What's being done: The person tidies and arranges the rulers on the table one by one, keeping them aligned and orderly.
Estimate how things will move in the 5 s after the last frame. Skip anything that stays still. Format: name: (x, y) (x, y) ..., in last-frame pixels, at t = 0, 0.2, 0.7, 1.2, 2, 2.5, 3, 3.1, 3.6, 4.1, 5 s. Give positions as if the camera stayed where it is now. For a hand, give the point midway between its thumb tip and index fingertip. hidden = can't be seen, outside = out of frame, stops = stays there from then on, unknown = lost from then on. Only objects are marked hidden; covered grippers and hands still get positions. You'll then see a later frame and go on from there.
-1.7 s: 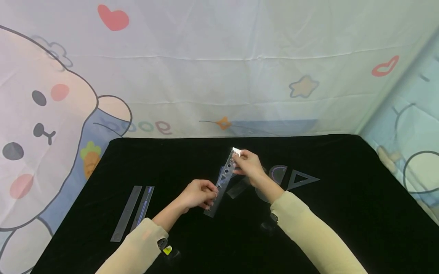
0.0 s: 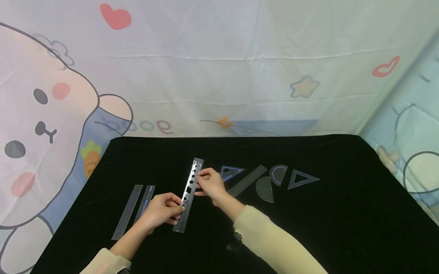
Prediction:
clear stencil ruler with cut-out shapes: (189, 193) (184, 195) (175, 197) (166, 199) (159, 203) stops
left hand: (184, 202) (180, 204) (171, 205) (164, 208) (156, 211) (156, 210) (157, 210) (157, 210) (157, 204) (168, 196) (198, 192)
right hand: (197, 173) (193, 175) (184, 177) (177, 178) (172, 181) (171, 182) (171, 183) (171, 183) (171, 182) (184, 179) (220, 167)

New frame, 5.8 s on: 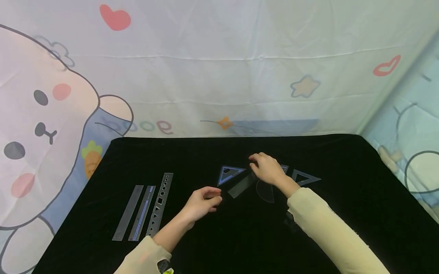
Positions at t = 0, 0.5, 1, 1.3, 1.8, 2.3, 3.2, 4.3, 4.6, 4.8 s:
plain clear straight ruler: (247, 182) (247, 182) (248, 181) (248, 181) (247, 180) (246, 179) (244, 181) (237, 189) (233, 188) (230, 189)
left hand: (219, 191) (224, 190) (224, 186) (225, 186) (222, 185) (221, 185) (226, 188) (232, 197) (228, 197) (225, 198)
right hand: (246, 160) (256, 158) (256, 160) (256, 161) (257, 161) (258, 159) (252, 158) (240, 159) (237, 159) (234, 162)

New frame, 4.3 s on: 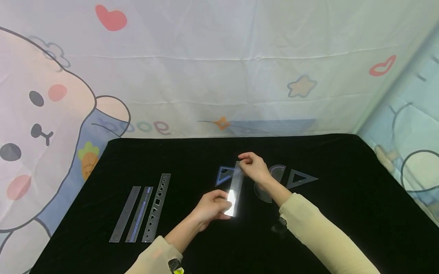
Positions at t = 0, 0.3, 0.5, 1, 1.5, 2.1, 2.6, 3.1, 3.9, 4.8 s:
plain clear straight ruler: (235, 189) (231, 188) (228, 189) (221, 192) (209, 197) (194, 202) (184, 206) (176, 209) (170, 212) (170, 213)
left hand: (230, 198) (226, 198) (223, 198) (216, 201) (204, 201) (189, 206) (180, 208) (173, 212) (168, 212) (168, 213)
right hand: (237, 159) (234, 159) (232, 162) (225, 166) (214, 170) (201, 176) (192, 178) (185, 182) (180, 184) (179, 185)

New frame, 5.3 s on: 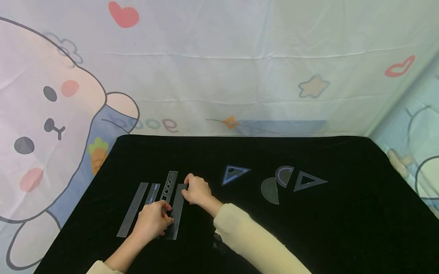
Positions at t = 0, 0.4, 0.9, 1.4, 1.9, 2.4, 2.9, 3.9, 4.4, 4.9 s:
plain clear straight ruler: (176, 211) (176, 211) (176, 211) (182, 189) stops
left hand: (174, 210) (174, 210) (174, 204) (179, 198) (186, 190) (196, 181) (205, 174) (220, 170) stops
right hand: (185, 184) (185, 184) (185, 182) (189, 178) (201, 171) (215, 162) (230, 156) (237, 161) stops

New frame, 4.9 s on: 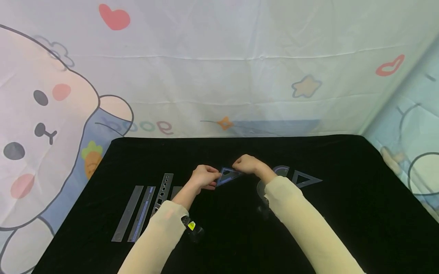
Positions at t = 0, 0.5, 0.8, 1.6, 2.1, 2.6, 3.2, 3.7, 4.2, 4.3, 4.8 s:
blue-edged set square: (228, 175) (228, 175) (228, 176) (225, 177) (222, 181) (220, 188) (215, 202) (211, 216) (205, 226) (204, 227) (202, 230)
left hand: (218, 171) (220, 172) (219, 176) (218, 175) (215, 176) (211, 181) (207, 195) (203, 208) (197, 217) (197, 218) (194, 221)
right hand: (231, 164) (232, 164) (231, 165) (229, 172) (227, 175) (225, 183) (221, 195) (217, 208) (212, 217) (211, 218) (209, 220)

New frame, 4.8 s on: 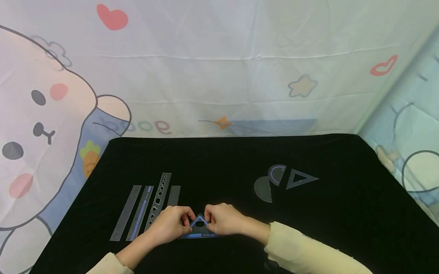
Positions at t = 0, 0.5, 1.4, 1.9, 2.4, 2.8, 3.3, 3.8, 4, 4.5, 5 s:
blue-edged set square: (200, 228) (201, 229) (200, 229) (201, 229) (208, 233) stops
left hand: (192, 219) (192, 220) (192, 219) (193, 216) (198, 204) (206, 193) (214, 183) (228, 179) (235, 177) (253, 177) (267, 179)
right hand: (207, 219) (207, 219) (207, 219) (205, 214) (208, 206) (215, 194) (233, 186) (250, 179) (257, 178) (276, 172) (289, 168)

